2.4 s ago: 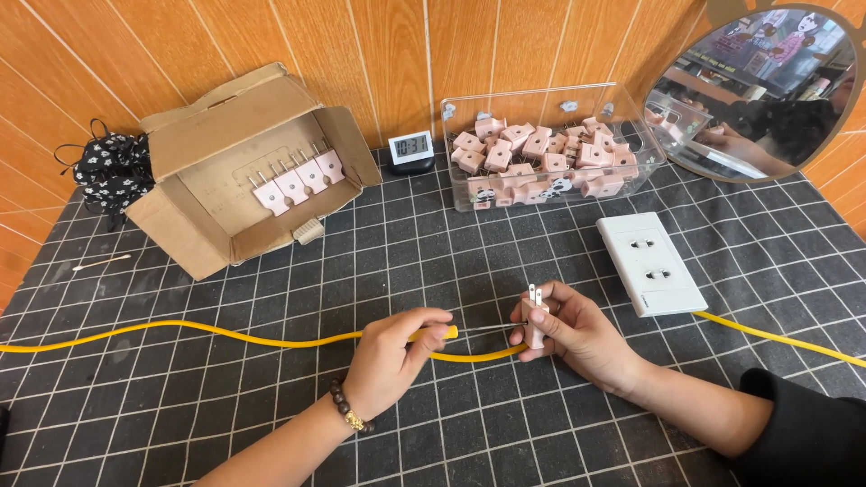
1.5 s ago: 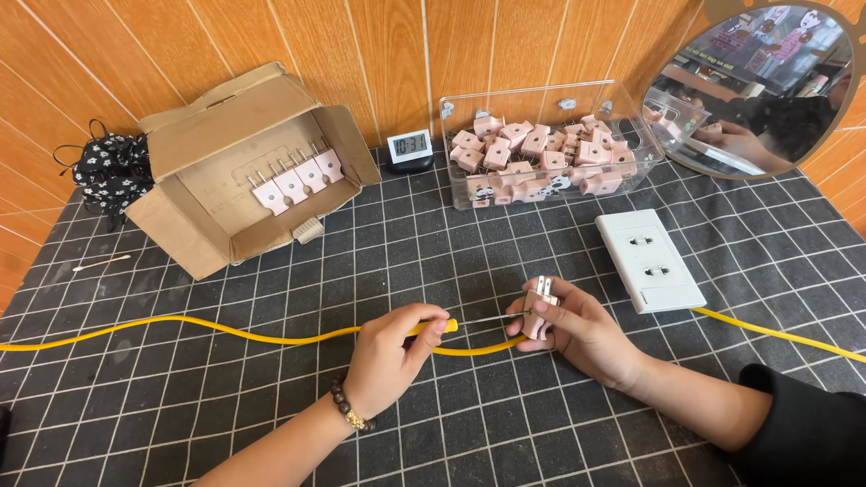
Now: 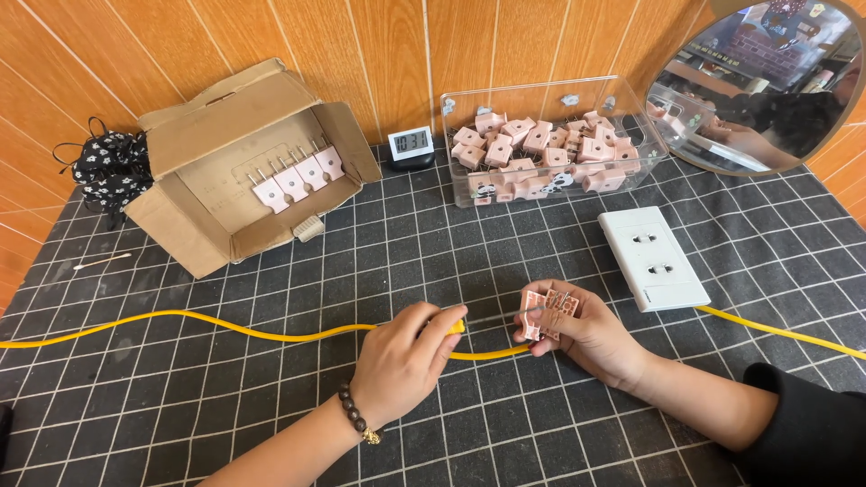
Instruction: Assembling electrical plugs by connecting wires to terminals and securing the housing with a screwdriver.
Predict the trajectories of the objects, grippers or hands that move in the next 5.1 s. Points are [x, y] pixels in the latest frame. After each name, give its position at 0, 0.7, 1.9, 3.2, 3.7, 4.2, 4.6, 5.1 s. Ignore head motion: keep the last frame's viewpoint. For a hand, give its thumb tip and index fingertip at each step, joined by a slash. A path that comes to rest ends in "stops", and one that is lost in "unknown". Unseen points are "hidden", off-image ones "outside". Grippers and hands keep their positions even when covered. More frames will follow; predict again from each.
yellow-handled screwdriver: [457, 326] [467, 374] [466, 363] [451, 322] [453, 317] [450, 320] [452, 328] [443, 329]
pink plug housing cover: [532, 313] [534, 291] [544, 256] stops
metal plug prong: hidden hidden [541, 287] [539, 309] [538, 294] [542, 300] stops
left hand: [457, 333]/[461, 312] [471, 359]/[466, 353] [477, 369]/[468, 339] [437, 324]/[452, 312] [440, 328]/[458, 319] [438, 329]/[451, 310] [436, 331]/[453, 319] [457, 347]/[448, 313]
right hand: [531, 315]/[521, 299] [574, 284]/[535, 266] [549, 308]/[535, 292] [541, 324]/[546, 317] [546, 305]/[532, 301] [550, 310]/[545, 306] stops

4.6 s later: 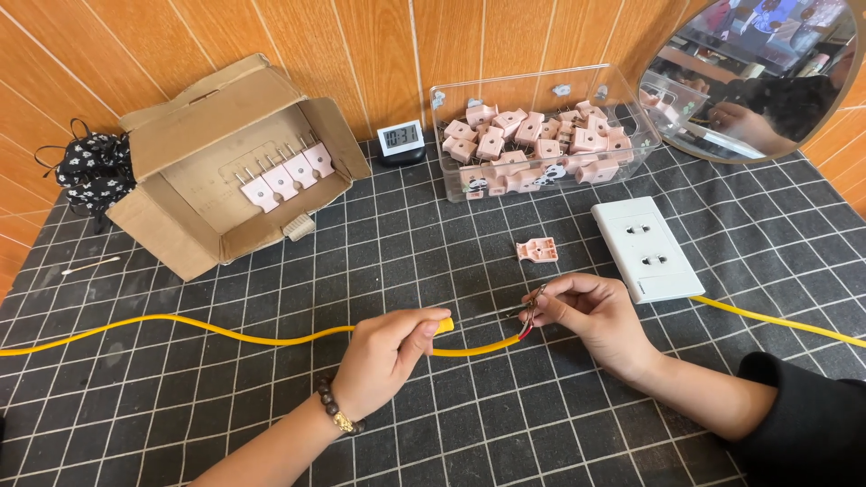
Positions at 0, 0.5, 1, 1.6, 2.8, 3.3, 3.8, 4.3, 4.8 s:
yellow-handled screwdriver: [445, 325] [436, 326] [446, 353] [443, 352] [488, 403] [486, 368] [468, 366] [458, 314] [466, 330]
yellow cable with stripped end: [264, 341] [258, 342] [251, 336] [245, 333] [171, 269] stops
pink plug housing base: hidden hidden hidden hidden hidden [545, 294] [545, 299] [559, 294] [527, 325]
metal plug prong: [537, 296] [536, 295] hidden hidden hidden hidden hidden [501, 311] [507, 332]
left hand: [429, 328]/[446, 315] [450, 344]/[441, 309] [449, 340]/[442, 335] [450, 334]/[438, 335] [512, 376]/[508, 359] [482, 368]/[474, 364] [469, 372]/[445, 381] [485, 322]/[483, 324] [491, 339]/[492, 331]
right hand: [542, 302]/[539, 300] [541, 298]/[535, 299] [547, 295]/[546, 297] [537, 304]/[537, 304] [539, 322]/[523, 311] [571, 303]/[548, 273] [534, 319]/[530, 273] [546, 289]/[526, 275] [520, 337]/[508, 338]

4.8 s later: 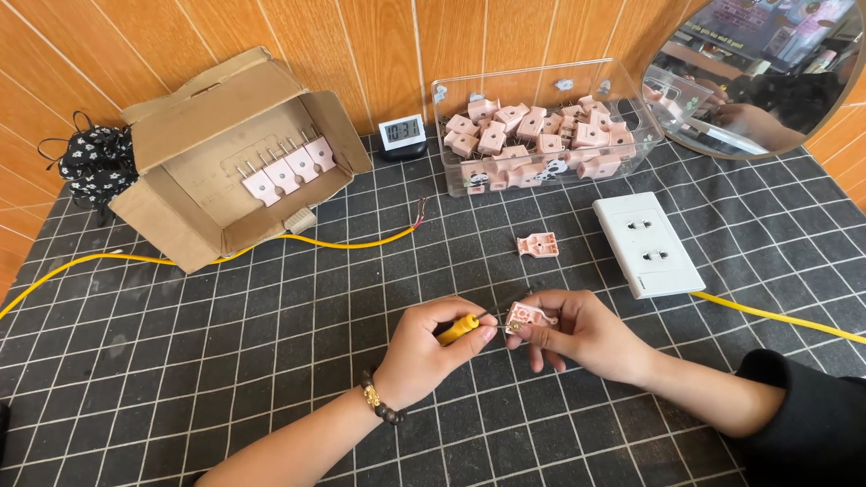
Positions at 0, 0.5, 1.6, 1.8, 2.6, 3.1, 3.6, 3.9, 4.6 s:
yellow-handled screwdriver: [467, 323] [473, 334] [453, 288] [474, 303] [473, 308] [481, 320] [480, 319] [482, 317] [442, 284]
pink plug housing base: [528, 319] [526, 335] [546, 288] [548, 278] [550, 285] [546, 291] [549, 289] [551, 289] [565, 274]
metal plug prong: [507, 326] [510, 333] [526, 277] [531, 264] [529, 270] [525, 277] [527, 275] [530, 274] [557, 257]
left hand: [492, 333]/[492, 325] [492, 337]/[497, 330] [460, 305]/[450, 284] [473, 318]/[473, 295] [475, 323]/[481, 305] [490, 344]/[484, 301] [478, 326]/[490, 320] [479, 332]/[479, 310] [441, 294]/[444, 269]
right hand: [520, 331]/[509, 332] [512, 348]/[493, 335] [535, 296]/[522, 278] [543, 287]/[531, 277] [539, 292]/[532, 275] [536, 300]/[534, 275] [539, 298]/[533, 276] [540, 298]/[536, 279] [563, 262]/[545, 277]

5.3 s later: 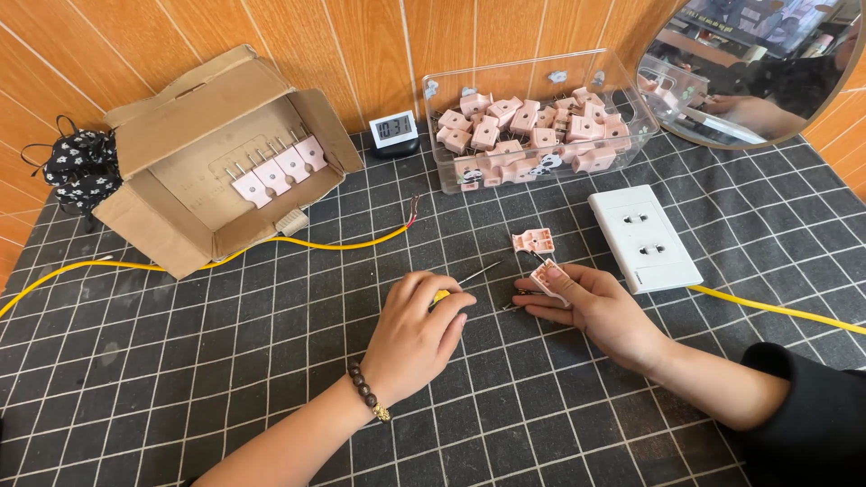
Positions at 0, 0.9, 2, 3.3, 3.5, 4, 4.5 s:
yellow-handled screwdriver: [442, 292] [441, 292] [441, 292] [445, 285] [459, 305] [469, 325] [446, 282]
pink plug housing base: [551, 280] [532, 318] [523, 353] [540, 279] [541, 281] [534, 289] [539, 283]
metal plug prong: [539, 260] [523, 297] hidden [541, 256] [542, 258] [529, 269] [525, 206]
metal plug prong: hidden [492, 345] [503, 340] [528, 259] [529, 261] [519, 272] [515, 206]
left hand: [459, 313]/[470, 303] [484, 337]/[486, 318] [482, 347]/[503, 351] [443, 293]/[440, 265] [458, 315]/[455, 300] [480, 338]/[474, 316] [437, 290]/[447, 280]
right hand: [547, 266]/[525, 279] [534, 319]/[507, 331] [514, 351]/[509, 371] [534, 275]/[524, 274] [536, 282]/[524, 277] [527, 295]/[519, 288] [530, 286]/[524, 281]

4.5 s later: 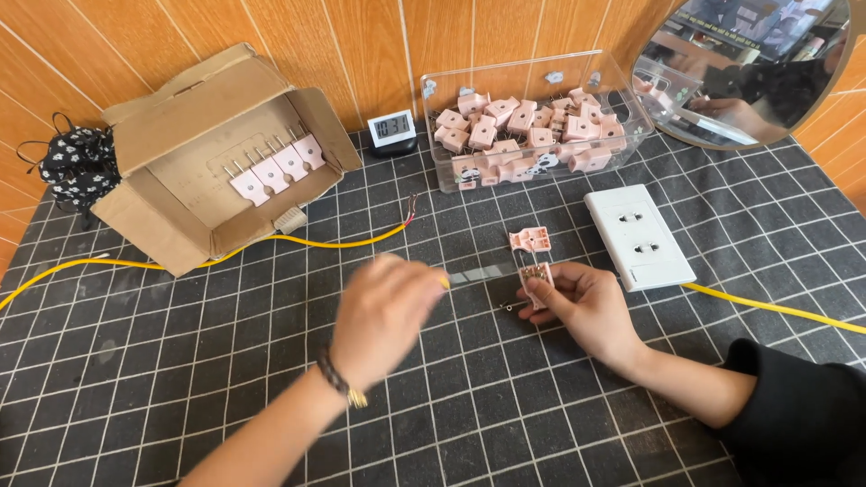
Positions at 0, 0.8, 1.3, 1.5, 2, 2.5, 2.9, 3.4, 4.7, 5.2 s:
yellow-handled screwdriver: [445, 281] [409, 270] stops
pink plug housing base: [537, 283] [515, 108] [555, 177] [566, 234] [502, 284] [492, 307] [481, 317] [527, 255] [496, 291] [482, 304]
pink plug housing cover: [530, 239] [530, 239] [530, 239] [530, 239] [465, 290] [468, 321] [474, 321] [522, 255] [496, 290] [481, 302]
metal plug prong: [524, 206] [518, 80] [512, 153] [509, 182] [503, 253] [485, 271] [473, 284] hidden hidden hidden
metal plug prong: [513, 208] [505, 81] [499, 155] [497, 184] [491, 256] [471, 274] [458, 286] hidden hidden hidden
left hand: [436, 290]/[446, 279] [799, 383]/[858, 378] outside [522, 407]/[527, 389] [438, 306]/[467, 280] [476, 351]/[463, 314] [477, 338]/[468, 314] [467, 328]/[456, 283] [457, 347]/[474, 337] [462, 329]/[464, 325]
right hand: [528, 286]/[522, 280] [503, 105]/[496, 122] [543, 173]/[552, 207] [563, 227]/[547, 227] [494, 292]/[460, 279] [490, 305]/[469, 296] [495, 306]/[460, 300] [527, 271]/[524, 260] [491, 308]/[484, 285] [479, 332]/[469, 306]

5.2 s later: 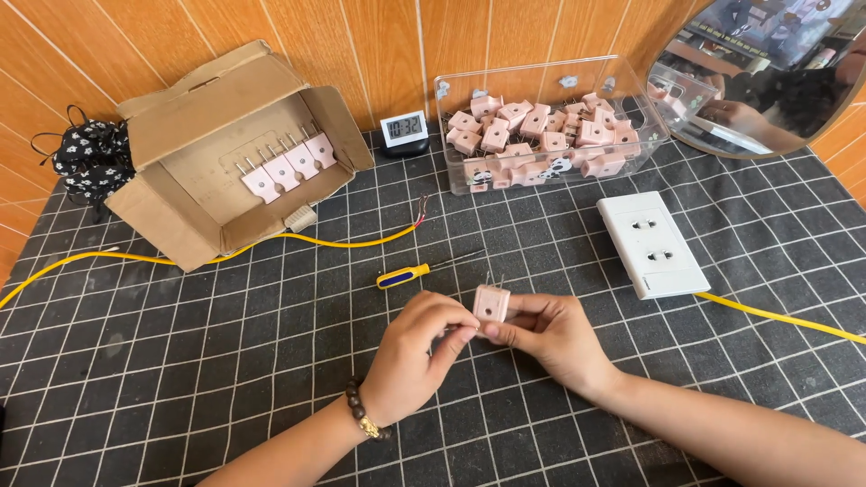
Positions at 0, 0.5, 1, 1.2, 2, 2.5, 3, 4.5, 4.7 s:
yellow-handled screwdriver: [419, 269] [419, 269] [419, 269] [419, 269] [419, 269] [417, 272] [412, 260] [454, 303] [448, 310]
pink plug housing base: [492, 306] [486, 323] [460, 310] [463, 314] [482, 329] [520, 272] [523, 258] [520, 267] [520, 268]
pink plug housing cover: [490, 304] [481, 323] [457, 312] [460, 316] [476, 330] [517, 271] [522, 257] [513, 268] [513, 269]
left hand: [473, 330]/[475, 327] [476, 337]/[471, 306] [454, 317]/[440, 276] [458, 320]/[443, 277] [471, 337]/[458, 279] [424, 298]/[432, 267] [402, 266]/[404, 251] [449, 326]/[455, 302] [454, 327]/[446, 298]
right hand: [489, 334]/[479, 307] [482, 354]/[476, 327] [511, 347]/[499, 319] [506, 335]/[496, 324] [494, 322]/[479, 331] [514, 284]/[510, 268] [514, 271]/[513, 258] [510, 288]/[525, 279] [509, 290]/[523, 281]

